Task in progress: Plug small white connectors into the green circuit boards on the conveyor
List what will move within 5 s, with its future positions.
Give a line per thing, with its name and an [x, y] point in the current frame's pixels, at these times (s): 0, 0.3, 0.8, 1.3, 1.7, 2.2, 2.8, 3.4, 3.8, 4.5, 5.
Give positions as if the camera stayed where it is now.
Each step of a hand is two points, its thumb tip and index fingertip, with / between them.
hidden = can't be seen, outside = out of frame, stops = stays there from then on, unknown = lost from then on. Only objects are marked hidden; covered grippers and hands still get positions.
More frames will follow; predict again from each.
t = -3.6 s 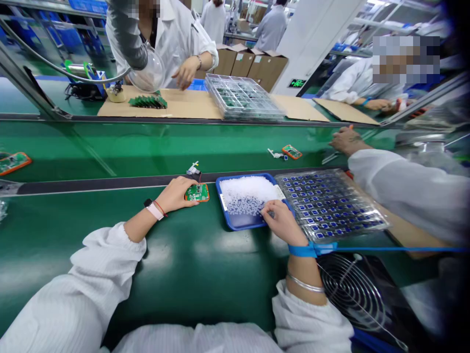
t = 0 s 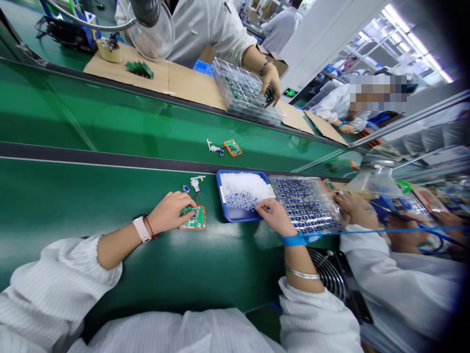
green circuit board in orange case: [193, 218] [195, 218] [196, 217] [196, 218] [195, 221] [199, 219] [210, 218] [99, 123] [82, 124] stops
green circuit board in orange case: [233, 148] [233, 148] [233, 148] [233, 148] [233, 148] [233, 148] [233, 148] [233, 148] [163, 130] [208, 182] [197, 210]
left hand: [193, 212]/[196, 209] [194, 212]/[196, 210] [194, 212]/[196, 210] [195, 212]/[196, 210] [198, 208]/[198, 212] [194, 209]/[195, 213] [193, 223]/[193, 199] [103, 133]/[89, 123] [150, 138]/[142, 142] [186, 175]/[180, 174] [188, 210]/[190, 203]
right hand: [256, 206]/[257, 211] [257, 207]/[257, 211] [257, 206]/[258, 211] [255, 204]/[255, 210] [201, 207]/[199, 212] [201, 210]/[200, 215] [219, 208]/[216, 209] [249, 201]/[246, 201] [260, 197]/[259, 199] [254, 207]/[253, 210] [254, 208]/[253, 213]

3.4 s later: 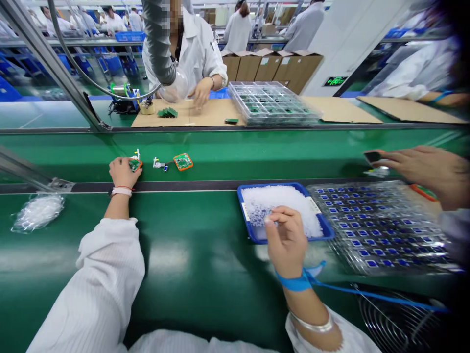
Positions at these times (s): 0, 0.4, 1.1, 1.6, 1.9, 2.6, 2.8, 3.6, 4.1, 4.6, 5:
green circuit board in orange case: [134, 165] [121, 170] [121, 170] [121, 170] [121, 170] [121, 170] [121, 170] [121, 170] [121, 170] hidden hidden
green circuit board in orange case: [183, 162] [174, 161] [213, 200] [212, 229] [209, 234] [206, 243] stops
left hand: [142, 168]/[134, 162] [175, 166]/[170, 170] [204, 195]/[199, 195] [209, 230]/[210, 222] [211, 248]/[212, 227] [211, 244]/[212, 234] [213, 234]/[216, 236] [205, 232]/[207, 238] [209, 236]/[210, 235] stops
right hand: [269, 220]/[266, 220] [290, 215]/[290, 217] [290, 227]/[290, 232] [292, 229]/[291, 235] [293, 231]/[294, 238] [265, 223]/[263, 227] [216, 232]/[215, 237] [213, 234]/[212, 240] [245, 240]/[243, 247] [242, 235]/[241, 238] [248, 238]/[247, 240]

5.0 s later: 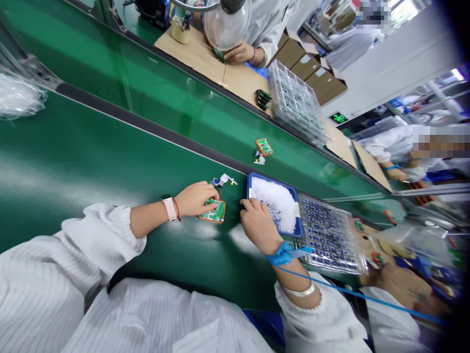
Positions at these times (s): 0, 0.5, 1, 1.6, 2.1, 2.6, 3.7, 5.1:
green circuit board in orange case: [212, 210] [218, 211] [225, 209] [234, 210] [236, 211] [246, 207] [208, 57] [208, 57]
green circuit board in orange case: [264, 147] [264, 147] [264, 147] [264, 147] [264, 147] [264, 147] [203, 106] [230, 207]
left hand: [217, 205]/[216, 203] [216, 204]/[216, 203] [217, 205]/[217, 204] [222, 201]/[222, 205] [217, 198]/[216, 204] [217, 220]/[226, 196] [198, 111]/[188, 113] [224, 202]/[224, 200]
right hand: [246, 216]/[242, 217] [236, 206]/[234, 209] [238, 207]/[235, 210] [226, 202]/[223, 205] [225, 203]/[223, 209] [247, 201]/[242, 202] [294, 215]/[292, 217] [231, 202]/[228, 206]

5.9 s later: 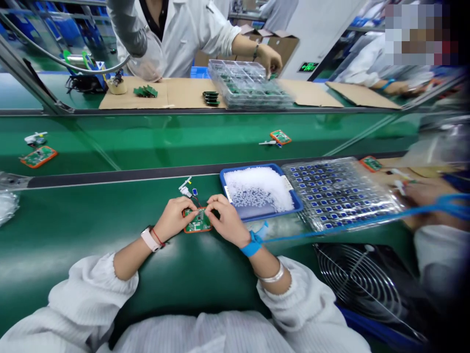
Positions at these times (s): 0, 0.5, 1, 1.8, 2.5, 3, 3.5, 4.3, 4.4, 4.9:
green circuit board in orange case: [198, 222] [199, 218] [195, 218] [194, 221] [156, 124] [142, 140] stops
green circuit board in orange case: [281, 137] [281, 137] [281, 137] [281, 137] [281, 137] [281, 137] [281, 137] [213, 130] [216, 129] [205, 193]
left hand: [198, 210]/[198, 212] [196, 213]/[197, 209] [198, 208]/[198, 211] [198, 216]/[196, 209] [158, 141]/[142, 129] [193, 151]/[190, 150] [204, 143]/[201, 143] [193, 145]/[182, 132] [192, 145]/[180, 132] [195, 207]/[194, 184]
right hand: [210, 209]/[209, 214] [268, 202]/[269, 206] [222, 205]/[221, 209] [205, 212]/[204, 217] [227, 198]/[225, 201] [261, 188]/[258, 190] [259, 188]/[256, 191] [272, 202]/[271, 205] [269, 203]/[269, 207] [266, 203]/[266, 207]

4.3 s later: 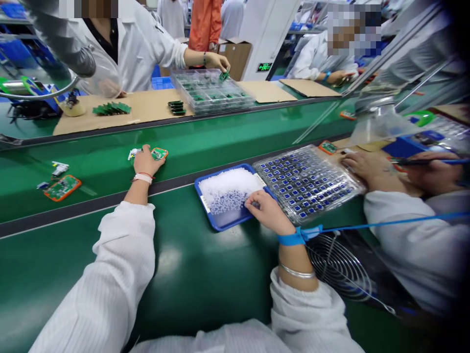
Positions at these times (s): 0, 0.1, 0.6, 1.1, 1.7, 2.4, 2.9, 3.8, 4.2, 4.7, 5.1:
green circuit board in orange case: [157, 154] [157, 155] [159, 223] [150, 255] [152, 252] [158, 245] [142, 257] [161, 249] [118, 169] [115, 178] [105, 180]
left hand: [164, 159]/[150, 148] [163, 160]/[148, 149] [173, 225]/[168, 201] [178, 229]/[181, 229] [176, 226]/[177, 231] [177, 230]/[178, 221] [177, 227]/[179, 225] [183, 253]/[182, 224] [138, 171]/[126, 159] [126, 180]/[114, 166] [124, 179]/[118, 171]
right hand: [247, 203]/[247, 206] [245, 204]/[246, 208] [243, 205]/[244, 209] [186, 226]/[186, 231] [182, 226]/[182, 232] [240, 207]/[242, 212] [194, 222]/[194, 228] [209, 210]/[207, 213] [248, 203]/[240, 205] [248, 205]/[240, 208] [248, 201]/[240, 203]

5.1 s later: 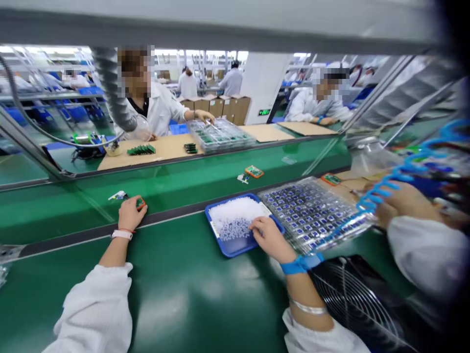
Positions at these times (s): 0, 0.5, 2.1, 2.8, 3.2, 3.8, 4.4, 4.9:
green circuit board in orange case: [138, 204] [113, 212] [54, 220] stops
green circuit board in orange case: [254, 172] [254, 172] [254, 172] [254, 172] [254, 172] [254, 172] [198, 184] [221, 205]
left hand: [146, 205]/[142, 198] [147, 207]/[146, 204] [149, 208]/[149, 206] [149, 207]/[148, 204] [149, 205]/[147, 203] [190, 191]/[186, 188] [182, 191]/[178, 195] [176, 214]/[166, 220]

